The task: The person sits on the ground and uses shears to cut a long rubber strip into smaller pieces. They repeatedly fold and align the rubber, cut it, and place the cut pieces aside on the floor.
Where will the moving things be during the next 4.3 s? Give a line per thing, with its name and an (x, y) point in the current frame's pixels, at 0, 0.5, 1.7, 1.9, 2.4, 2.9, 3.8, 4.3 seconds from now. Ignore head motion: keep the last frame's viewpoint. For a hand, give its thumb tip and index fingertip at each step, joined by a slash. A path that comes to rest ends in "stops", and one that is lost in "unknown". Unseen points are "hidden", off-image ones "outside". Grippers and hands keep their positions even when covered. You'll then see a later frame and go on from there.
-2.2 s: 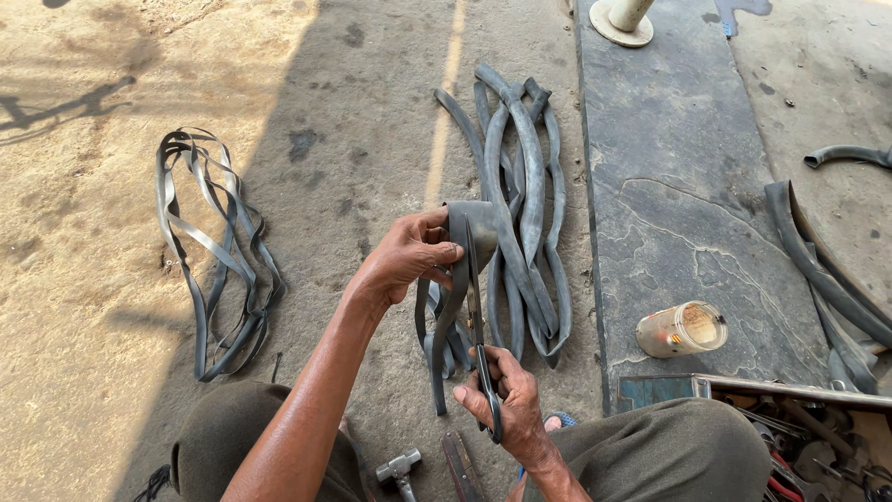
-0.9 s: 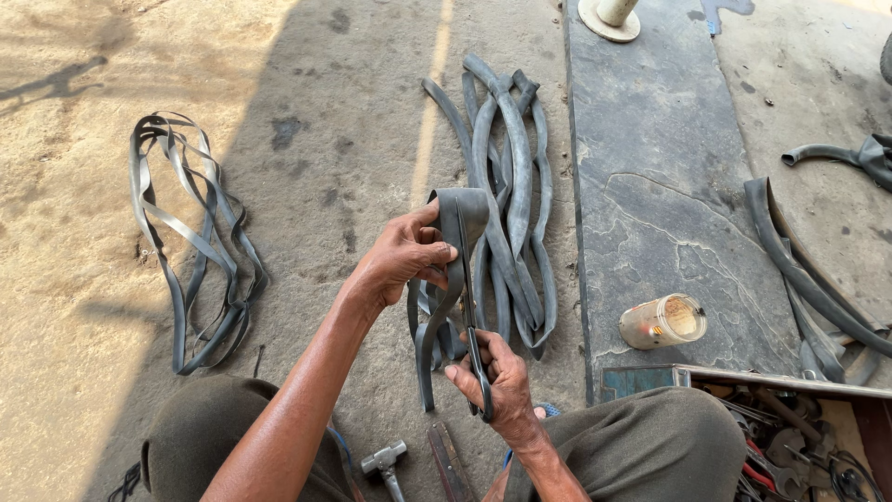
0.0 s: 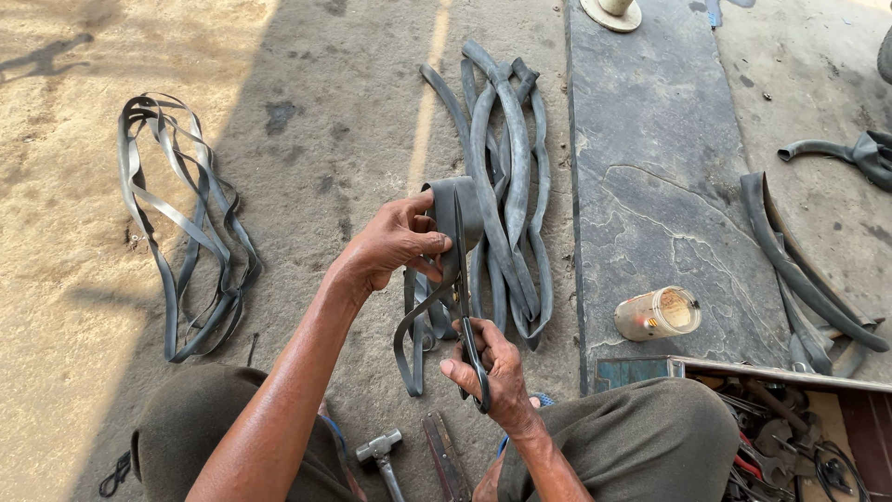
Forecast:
left hand: (449, 240)/(454, 202) (448, 242)/(454, 200) (450, 242)/(455, 200) (448, 243)/(453, 198) (442, 237)/(448, 203) (436, 225)/(442, 200) (445, 240)/(454, 206) (442, 239)/(450, 206)

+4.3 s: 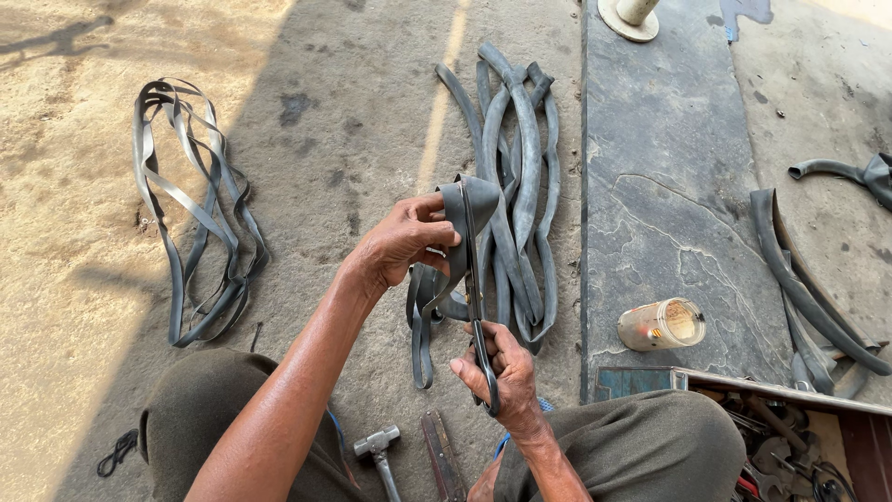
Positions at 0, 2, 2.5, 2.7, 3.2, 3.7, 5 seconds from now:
large black-handled shears: (475, 307) (625, 242) (603, 243) (596, 251) (596, 266) (574, 254) (529, 267)
wide grey rubber strip: (468, 212) (536, 298) (519, 306) (518, 314) (524, 322) (513, 311) (487, 304)
narrow grey rubber strip: hidden hidden hidden hidden (123, 52) (258, 192) (258, 192)
right hand: (453, 364)/(468, 329) (581, 290)/(599, 268) (565, 290)/(585, 268) (562, 299)/(581, 275) (565, 312)/(584, 288) (544, 300)/(560, 274) (526, 296)/(504, 302)

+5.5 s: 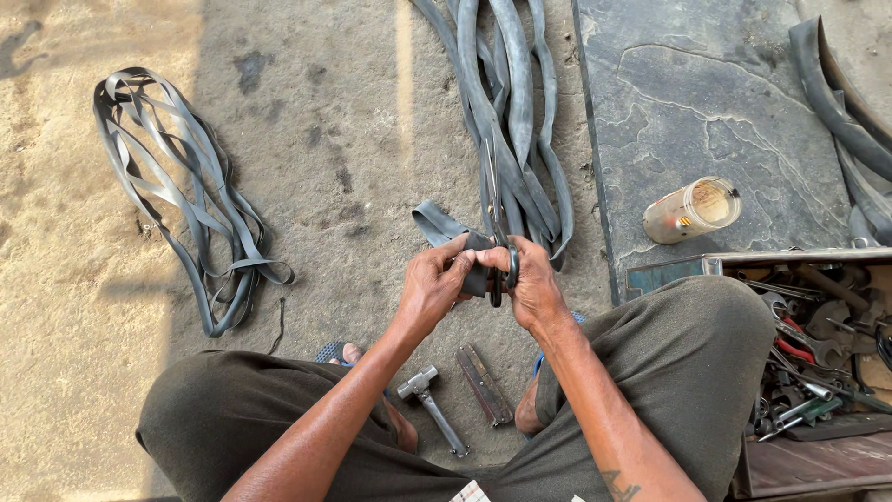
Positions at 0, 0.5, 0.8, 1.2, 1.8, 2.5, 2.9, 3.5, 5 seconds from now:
large black-handled shears: (496, 223) (497, 225) (496, 222) (498, 218) (487, 211) (502, 188) (512, 179) (459, 239) (450, 237)
wide grey rubber strip: (474, 265) (474, 272) (473, 272) (476, 275) (472, 261) (472, 248) (481, 238) (381, 146) (416, 167)
left hand: (470, 252)/(472, 240) (471, 270)/(463, 243) (462, 265)/(452, 253) (466, 264)/(473, 280) (468, 274)/(476, 259) (473, 260)/(474, 250) (477, 250)/(486, 230) (385, 148)/(387, 135) (420, 182)/(417, 144)
right hand: (488, 253)/(488, 245) (483, 260)/(491, 239) (483, 261)/(492, 235) (483, 260)/(495, 232) (479, 265)/(491, 234) (486, 249)/(502, 213) (495, 241)/(513, 200) (460, 300)/(456, 266) (446, 306)/(456, 265)

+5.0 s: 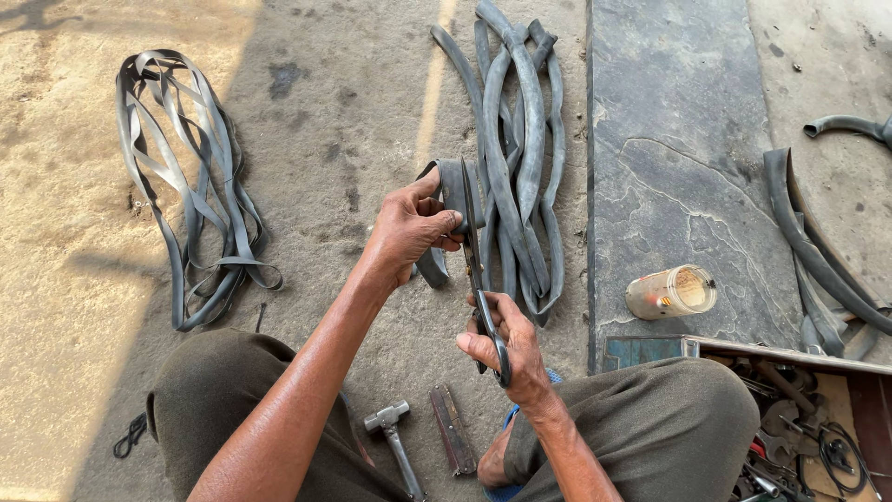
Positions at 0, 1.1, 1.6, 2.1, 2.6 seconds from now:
large black-handled shears: (475, 273) (473, 275) (471, 277) (458, 278) (547, 218)
wide grey rubber strip: (456, 199) (453, 197) (451, 194) (428, 186) (499, 256)
left hand: (458, 215)/(460, 178) (457, 211)/(454, 176) (454, 211)/(452, 175) (434, 198)/(437, 175) (495, 276)/(506, 250)
right hand: (463, 341)/(471, 301) (461, 341)/(472, 304) (456, 342)/(469, 307) (455, 346)/(459, 313) (513, 274)/(534, 240)

